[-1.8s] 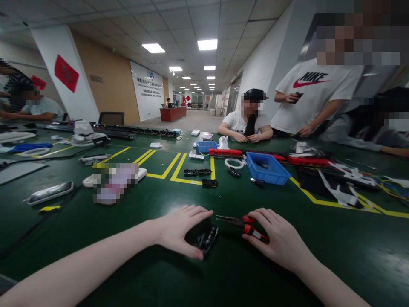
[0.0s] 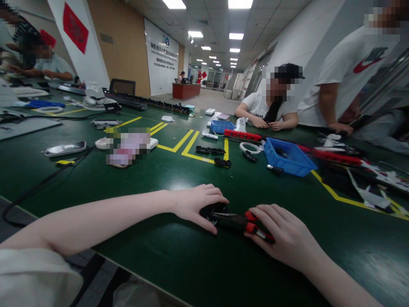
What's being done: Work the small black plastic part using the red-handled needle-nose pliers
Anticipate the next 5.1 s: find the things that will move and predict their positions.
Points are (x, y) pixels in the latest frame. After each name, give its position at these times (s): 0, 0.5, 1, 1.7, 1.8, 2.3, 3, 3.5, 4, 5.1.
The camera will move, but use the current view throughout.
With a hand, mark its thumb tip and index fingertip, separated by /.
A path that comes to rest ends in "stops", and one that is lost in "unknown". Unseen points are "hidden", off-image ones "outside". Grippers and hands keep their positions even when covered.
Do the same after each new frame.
small black plastic part: (213, 214) (210, 209) (210, 211) (209, 210) (210, 210) (210, 210) (209, 210) (209, 210) (210, 212) (210, 200)
left hand: (215, 236)/(231, 204) (216, 233)/(226, 195) (219, 233)/(215, 207) (218, 233)/(214, 206) (218, 232)/(213, 206) (218, 232)/(213, 207) (218, 232)/(214, 208) (219, 232)/(214, 207) (216, 231)/(227, 206) (213, 210)/(216, 197)

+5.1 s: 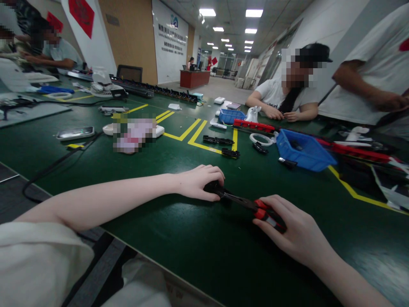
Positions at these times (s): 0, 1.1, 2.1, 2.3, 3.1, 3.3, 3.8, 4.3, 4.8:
red-handled needle-nose pliers: (257, 209) (264, 202) (268, 204) (273, 206) (263, 213) stops
small black plastic part: (217, 190) (224, 201) (225, 206) (228, 207) (225, 203) stops
left hand: (220, 200)/(223, 188) (224, 214)/(217, 194) (224, 215)/(227, 200) (224, 213)/(228, 200) (225, 214)/(230, 200) (224, 215)/(229, 199) (223, 211)/(231, 198) stops
right hand: (256, 218)/(256, 202) (263, 213)/(264, 197) (272, 211)/(271, 189) (274, 212)/(275, 188) (269, 220)/(263, 200) (268, 219)/(266, 199) (273, 217)/(268, 197) stops

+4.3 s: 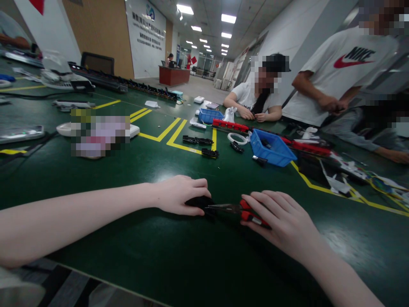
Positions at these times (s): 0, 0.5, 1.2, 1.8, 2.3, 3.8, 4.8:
red-handled needle-nose pliers: (242, 211) (241, 210) (238, 212) (239, 211) (236, 205) (230, 203) (235, 201)
left hand: (202, 213)/(209, 199) (201, 212)/(211, 199) (202, 213)/(211, 199) (201, 212)/(210, 198) (202, 211)/(209, 198) (204, 200)/(202, 202) unknown
right hand: (248, 214)/(242, 197) (249, 215)/(244, 196) (245, 215)/(241, 199) (249, 215)/(242, 197) (245, 209)/(239, 195) (233, 210)/(231, 188) (236, 210)/(236, 192)

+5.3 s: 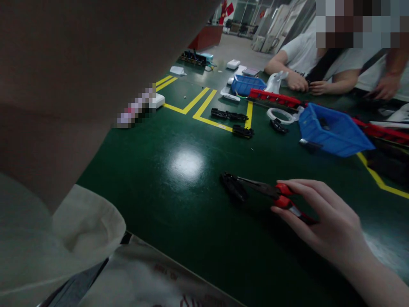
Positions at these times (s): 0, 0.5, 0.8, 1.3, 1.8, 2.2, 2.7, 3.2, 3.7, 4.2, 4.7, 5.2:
red-handled needle-nose pliers: (277, 194) (277, 199) (274, 198) (279, 198) (277, 200) (276, 202) (279, 203) (278, 203) (276, 203) (273, 203) stops
small black plastic part: (234, 187) (234, 187) (234, 187) (233, 182) (235, 191) (238, 191) (239, 190) (239, 192) (239, 192) (240, 192) (241, 192) (243, 191)
right hand: (276, 204)/(278, 185) (277, 209)/(277, 189) (273, 210)/(275, 190) (277, 208)/(281, 189) (277, 210)/(282, 191) (275, 212)/(278, 192) (278, 212)/(281, 190) (278, 213)/(280, 194) (275, 213)/(277, 195) (272, 213)/(274, 194) (276, 211)/(276, 192) (276, 206)/(278, 187)

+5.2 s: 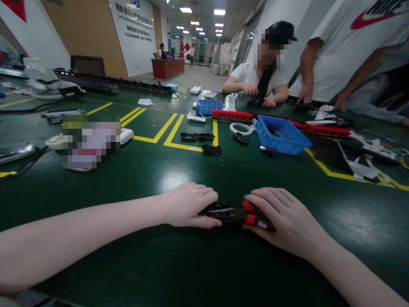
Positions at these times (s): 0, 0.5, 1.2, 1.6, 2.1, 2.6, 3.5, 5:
red-handled needle-nose pliers: (245, 214) (257, 217) (255, 200) (242, 180) (249, 181) (249, 184) (244, 187) (240, 188)
small black plastic part: (216, 211) (217, 211) (218, 209) (219, 194) (223, 190) (220, 191) (220, 195) (218, 194)
left hand: (220, 225)/(210, 208) (219, 224)/(210, 207) (221, 224)/(212, 205) (223, 210)/(215, 193) (223, 203)/(217, 188) (224, 204)/(214, 190) stops
right hand: (248, 219)/(245, 200) (260, 207)/(250, 200) (255, 192)/(239, 173) (246, 173)/(233, 154) (241, 180)/(240, 171) (251, 175)/(245, 179) (246, 177)/(242, 180) (238, 182)/(244, 189)

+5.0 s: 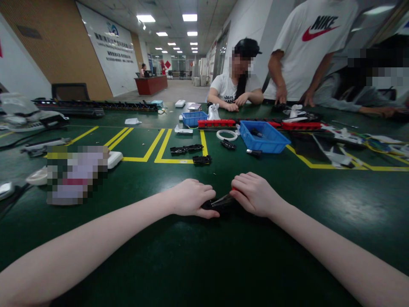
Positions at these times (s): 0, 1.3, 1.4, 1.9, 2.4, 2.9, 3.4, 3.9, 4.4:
right hand: (229, 190)/(236, 195) (232, 200)/(235, 194) (231, 198)/(235, 194) (233, 187)/(233, 188) (233, 191)/(234, 191) (231, 191)/(232, 188) (231, 191)/(234, 191) (233, 189)/(234, 191) (234, 191)/(235, 192)

